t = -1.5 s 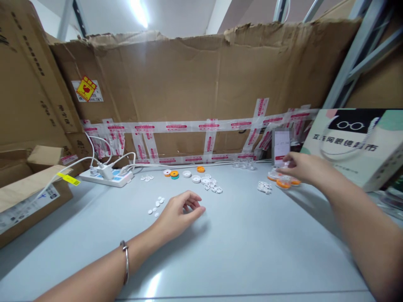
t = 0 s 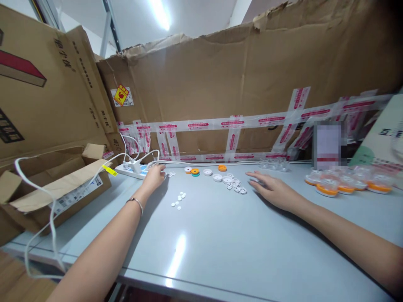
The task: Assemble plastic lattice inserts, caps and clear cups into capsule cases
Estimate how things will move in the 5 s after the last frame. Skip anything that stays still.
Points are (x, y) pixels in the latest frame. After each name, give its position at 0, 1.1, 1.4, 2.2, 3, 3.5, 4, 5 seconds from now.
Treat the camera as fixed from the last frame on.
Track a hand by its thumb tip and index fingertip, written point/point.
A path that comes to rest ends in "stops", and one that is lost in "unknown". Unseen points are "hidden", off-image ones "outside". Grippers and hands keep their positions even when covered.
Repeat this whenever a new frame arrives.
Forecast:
small white plastic ring: (164, 174) (230, 217) (230, 217) (230, 217) hidden hidden hidden hidden
round white plastic cap: (188, 169) (188, 169) (189, 167) (224, 193) (229, 216) (229, 221) (228, 217) (226, 221)
left hand: (169, 171)/(167, 168) (224, 196)/(223, 198) (195, 167)/(195, 164) (221, 196)/(222, 183) (168, 201)/(173, 200) (156, 195)/(157, 195) (164, 194)/(164, 191) (167, 192)/(164, 194)
right hand: (252, 182)/(244, 175) (252, 181)/(242, 179) (253, 179)/(244, 178) (250, 181)/(241, 181) (231, 219)/(225, 204) (228, 225)/(224, 213) (227, 225)/(221, 210) (224, 219)/(220, 212)

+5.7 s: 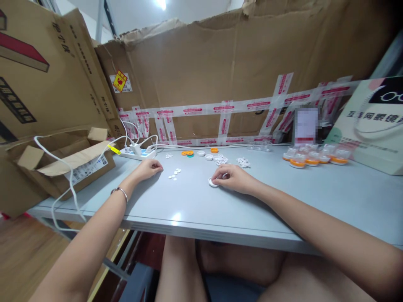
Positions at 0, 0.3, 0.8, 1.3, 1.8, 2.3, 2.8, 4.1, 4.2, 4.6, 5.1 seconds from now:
round white plastic cap: (213, 182) (214, 174) (215, 174) (221, 162) (215, 169) (198, 185) (201, 184) (204, 180) stops
right hand: (212, 182)/(211, 183) (212, 175)/(214, 176) (213, 175)/(215, 175) (218, 164)/(221, 164) (212, 170)/(214, 171) (197, 188)/(195, 186) (199, 189)/(204, 183) (202, 182)/(206, 175) stops

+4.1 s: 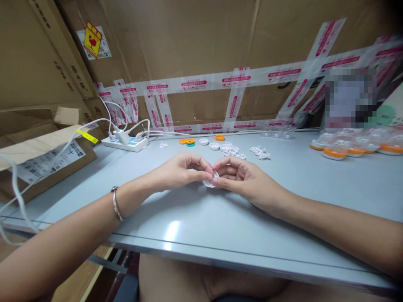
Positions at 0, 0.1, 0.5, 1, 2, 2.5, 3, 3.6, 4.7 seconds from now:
tiny white plastic disc: hidden hidden hidden hidden hidden (164, 174) (194, 174) (205, 180) hidden
left hand: (212, 177)/(212, 179) (213, 177)/(213, 179) (213, 175)/(214, 177) (216, 177)/(210, 172) (201, 160)/(199, 161) (162, 178)/(164, 172) (194, 177)/(194, 177) (205, 181)/(204, 181) (170, 164)/(171, 165)
right hand: (209, 184)/(214, 172) (209, 183)/(214, 172) (210, 182)/(215, 170) (209, 181)/(214, 172) (210, 185)/(205, 170) (209, 191)/(205, 173) (210, 192)/(204, 174) (209, 194)/(204, 176) (211, 186)/(202, 169)

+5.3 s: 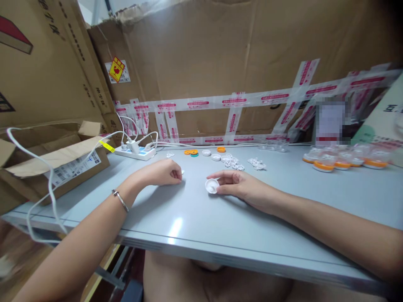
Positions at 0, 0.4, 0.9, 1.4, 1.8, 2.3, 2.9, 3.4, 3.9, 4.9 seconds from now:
round white plastic cap: (212, 186) (213, 190) (210, 193) (211, 194) (213, 192) (211, 199) (210, 195) (214, 176) (217, 172) (217, 167)
tiny white plastic disc: (181, 180) (204, 179) (211, 187) (211, 189) hidden hidden hidden hidden hidden hidden
left hand: (178, 181)/(180, 184) (202, 180)/(204, 181) (209, 186)/(212, 190) (208, 189)/(212, 195) (204, 188)/(207, 183) (216, 207)/(215, 195) (212, 206)/(215, 195) (212, 181)/(221, 176) (215, 179)/(222, 168) (215, 173)/(221, 161)
right hand: (214, 192)/(207, 181) (210, 188)/(210, 181) (211, 192)/(208, 188) (212, 191)/(209, 187) (211, 189)/(212, 186) (210, 196)/(212, 193) (208, 191)/(212, 192) (239, 152)/(240, 157) (238, 158)/(240, 156) (251, 148)/(252, 151)

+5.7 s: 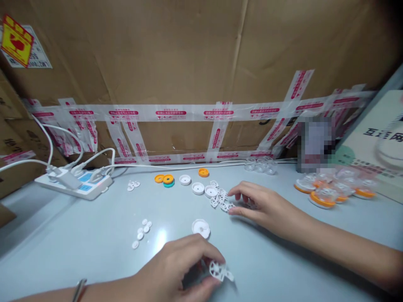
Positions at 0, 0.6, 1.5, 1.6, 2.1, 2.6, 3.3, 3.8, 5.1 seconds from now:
long white lattice insert: (220, 271) (218, 273) (218, 273) (218, 273) (218, 272) (219, 272) (221, 274) (221, 274) (230, 262)
rounded white lattice insert: (227, 206) (227, 225) (216, 243) (217, 243) (219, 272) (220, 273) (223, 276) (223, 277) (226, 264)
left hand: (213, 275)/(224, 270) (215, 281)/(216, 262) (212, 252)/(223, 242) (209, 253)/(221, 240) (210, 276)/(225, 265) (208, 273)/(226, 267) (212, 276)/(220, 274) (212, 278)/(221, 274) (221, 264)/(220, 269)
right hand: (229, 209)/(228, 200) (224, 235)/(213, 222) (219, 255)/(225, 255) (222, 245)/(224, 247) (228, 278)/(225, 271) (224, 272)/(235, 276) (229, 272)/(240, 280) (231, 270)/(241, 284) (227, 268)/(224, 268)

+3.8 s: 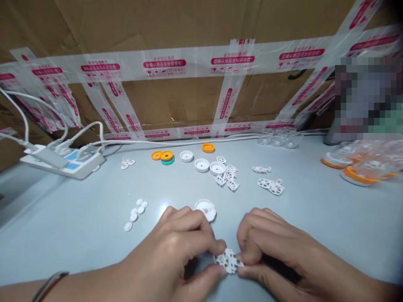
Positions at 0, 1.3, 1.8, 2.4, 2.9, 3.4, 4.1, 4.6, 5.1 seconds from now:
long white lattice insert: (228, 262) (242, 253) (241, 256) (237, 238) (238, 230) (235, 241) (238, 244) (240, 265) (236, 263)
rounded white lattice insert: (229, 260) (234, 252) (240, 254) (235, 238) (233, 229) (232, 241) (234, 243) (237, 265) (234, 263)
rounded white lattice insert: hidden hidden (223, 180) (223, 180) (226, 179) (220, 262) (223, 254) (231, 268) (229, 264)
left hand: (217, 268)/(228, 263) (230, 258)/(230, 265) (232, 272)/(236, 254) (214, 219)/(220, 225) (220, 182)/(221, 188) (219, 260)/(215, 245) (224, 263)/(235, 240) (241, 283)/(240, 255) (233, 276)/(242, 256)
right hand: (241, 258)/(255, 278) (237, 260)/(234, 260) (238, 251)/(243, 251) (232, 236)/(222, 227) (231, 244)/(220, 221) (229, 253)/(218, 235) (227, 260)/(216, 237) outside/(235, 256) outside/(239, 255)

